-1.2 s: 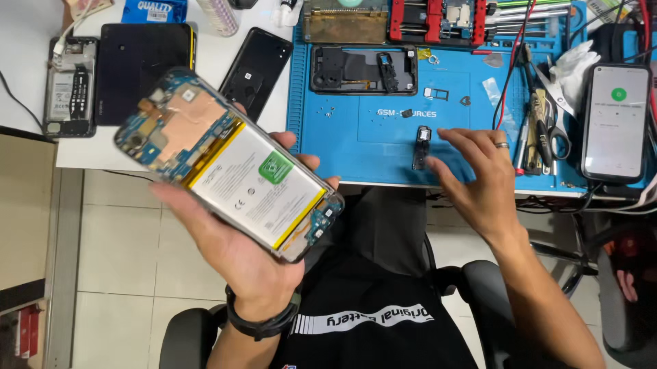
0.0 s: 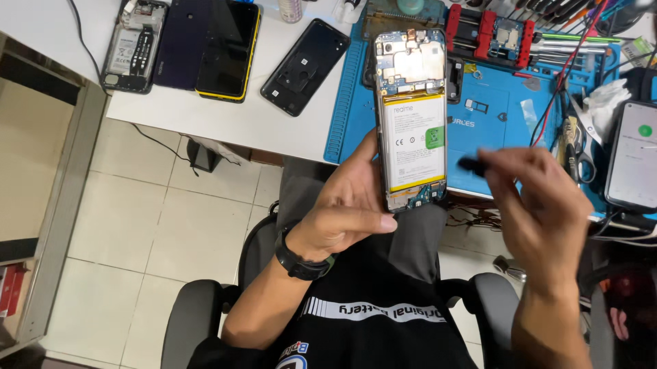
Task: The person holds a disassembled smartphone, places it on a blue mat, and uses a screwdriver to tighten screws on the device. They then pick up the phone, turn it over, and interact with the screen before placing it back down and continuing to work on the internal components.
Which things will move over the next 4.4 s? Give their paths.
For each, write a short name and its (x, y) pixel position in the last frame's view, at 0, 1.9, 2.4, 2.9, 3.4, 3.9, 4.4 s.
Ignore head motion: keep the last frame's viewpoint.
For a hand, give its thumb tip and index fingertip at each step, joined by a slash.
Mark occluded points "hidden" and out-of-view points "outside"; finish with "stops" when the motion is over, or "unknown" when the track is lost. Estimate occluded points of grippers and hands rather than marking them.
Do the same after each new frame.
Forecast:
opened smartphone with exposed battery: (412, 121) (416, 114) (426, 114) (460, 141) (418, 141) (399, 134) (396, 118)
small black speaker cover module: (474, 165) (432, 183) (444, 191) (464, 213) (416, 222) (411, 218) (401, 200)
left hand: (397, 226)/(406, 121) (433, 203)/(402, 112) (439, 208)/(415, 114) (453, 224)/(453, 135) (383, 182)/(420, 144) (364, 185)/(404, 139) (385, 214)/(395, 129)

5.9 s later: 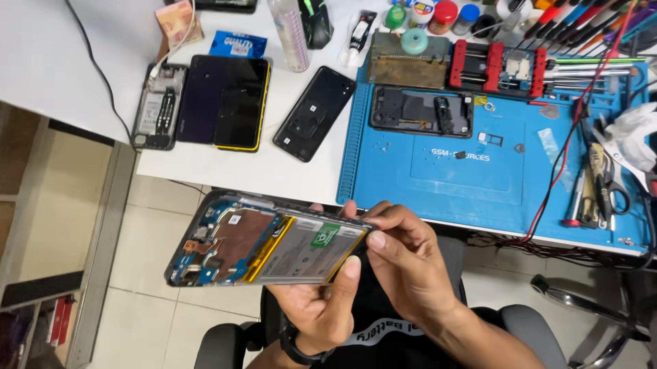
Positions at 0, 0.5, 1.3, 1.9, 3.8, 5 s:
opened smartphone with exposed battery: (269, 241) (293, 172) (370, 199) (382, 197) (388, 192) (388, 192)
small black speaker cover module: (359, 249) (371, 221) (420, 216) (431, 207) (440, 195) (440, 195)
silver screwdriver with red cap: (578, 192) (578, 192) (578, 192) (578, 192) (564, 203) (493, 185)
left hand: (350, 271)/(287, 228) (375, 231)/(330, 179) (411, 235)/(399, 216) (424, 225)/(424, 226) (440, 255)/(446, 231) (444, 221)/(432, 199)
right hand: (375, 242)/(372, 234) (384, 223)/(387, 218) (427, 203)/(429, 191) (543, 190)/(535, 182) (590, 212)/(587, 211) (508, 179)/(523, 163)

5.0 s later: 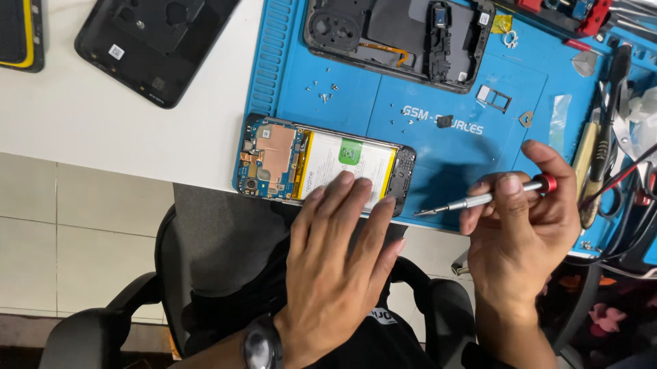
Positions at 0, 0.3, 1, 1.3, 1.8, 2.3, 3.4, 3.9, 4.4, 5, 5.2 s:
silver screwdriver with red cap: (486, 198) (479, 217) (499, 239) (499, 243) (507, 249) (484, 220) (455, 216) (465, 222) (490, 89) (473, 96) (494, 118)
left hand: (404, 248)/(393, 210) (408, 238)/(408, 230) (403, 238)/(393, 240) (400, 238)/(393, 239) (409, 241)/(394, 223) (402, 240)/(389, 214) (378, 243)/(383, 212) (366, 243)/(383, 210) (354, 229)/(381, 207) stops
right hand: (508, 187)/(531, 159) (495, 206)/(521, 175) (516, 231)/(559, 206) (516, 235)/(564, 217) (506, 241)/(567, 231) (479, 225)/(533, 202) (446, 240)/(434, 182) (450, 243)/(447, 172) (477, 90)/(551, 13) (462, 97)/(517, 29) (487, 127)/(555, 59)

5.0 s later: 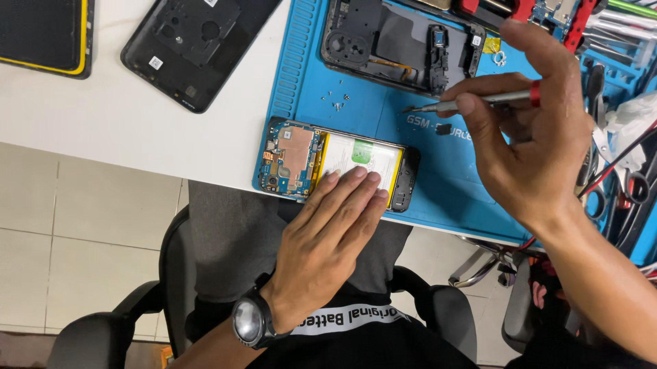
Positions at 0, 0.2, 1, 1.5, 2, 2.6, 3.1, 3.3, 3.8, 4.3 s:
silver screwdriver with red cap: (474, 101) (494, 119) (477, 198) (474, 201) (465, 228) (483, 219) (475, 181) (476, 182) (477, 184) (478, 193)
left hand: (364, 216)/(389, 196) (365, 218)/(390, 199) (377, 234)/(392, 221) stops
right hand: (466, 101)/(512, 44) (488, 126)/(543, 67) (484, 199)/(529, 175) (483, 202)/(529, 179) (465, 238)/(513, 248) (494, 221)/(539, 217) (488, 171)/(516, 162) (489, 171)/(517, 162) (493, 176)/(524, 169) (485, 187)/(525, 178)

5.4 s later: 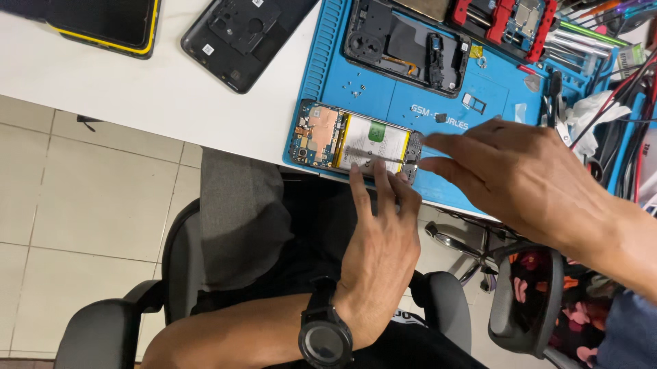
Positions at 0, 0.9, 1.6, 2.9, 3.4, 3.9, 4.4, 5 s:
silver screwdriver with red cap: (419, 161) (477, 113) (498, 129) (477, 204) (492, 239) (491, 242) (491, 229) (494, 234)
left hand: (403, 241)/(402, 197) (400, 224)/(410, 180) (405, 232)/(407, 188) (428, 205)/(426, 202) (396, 213)/(410, 221) (406, 217)/(418, 223) (406, 208)/(412, 215) (414, 213)/(411, 215)
right hand: (435, 172)/(422, 136) (481, 108)/(514, 63) (512, 122)/(548, 81) (493, 198)/(517, 175) (504, 238)/(545, 219) (504, 248)/(547, 231) (508, 232)/(545, 207) (507, 236)/(553, 210)

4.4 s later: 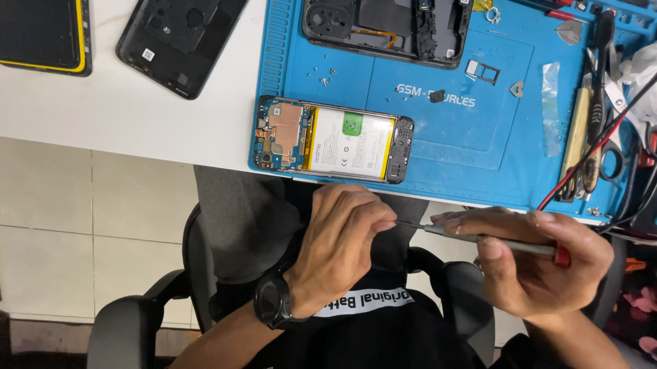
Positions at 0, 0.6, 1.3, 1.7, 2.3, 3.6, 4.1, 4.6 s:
opened smartphone with exposed battery: (333, 139) (333, 139) (333, 139) (333, 139) (333, 139) (339, 153) (341, 197) (329, 198)
small black speaker cover module: (400, 150) (400, 150) (400, 150) (400, 150) (400, 150) (410, 160) hidden hidden
silver screwdriver with red cap: (485, 240) (487, 247) (467, 204) (465, 205) (415, 187) (528, 135) (643, 233) (643, 233)
left hand: (381, 217)/(387, 227) (383, 227)/(383, 228) (387, 215)/(381, 194) (380, 213)/(378, 182) (383, 234)/(374, 182) (308, 210)/(287, 87) (310, 318)/(295, 113) (270, 352)/(253, 105)
right hand: (495, 252)/(540, 225) (491, 259)/(546, 234) (462, 208)/(495, 174) (441, 206)/(454, 171) (414, 212)/(389, 163) (535, 187)/(514, 162) (337, 312)/(396, 221) (320, 303)/(343, 230)

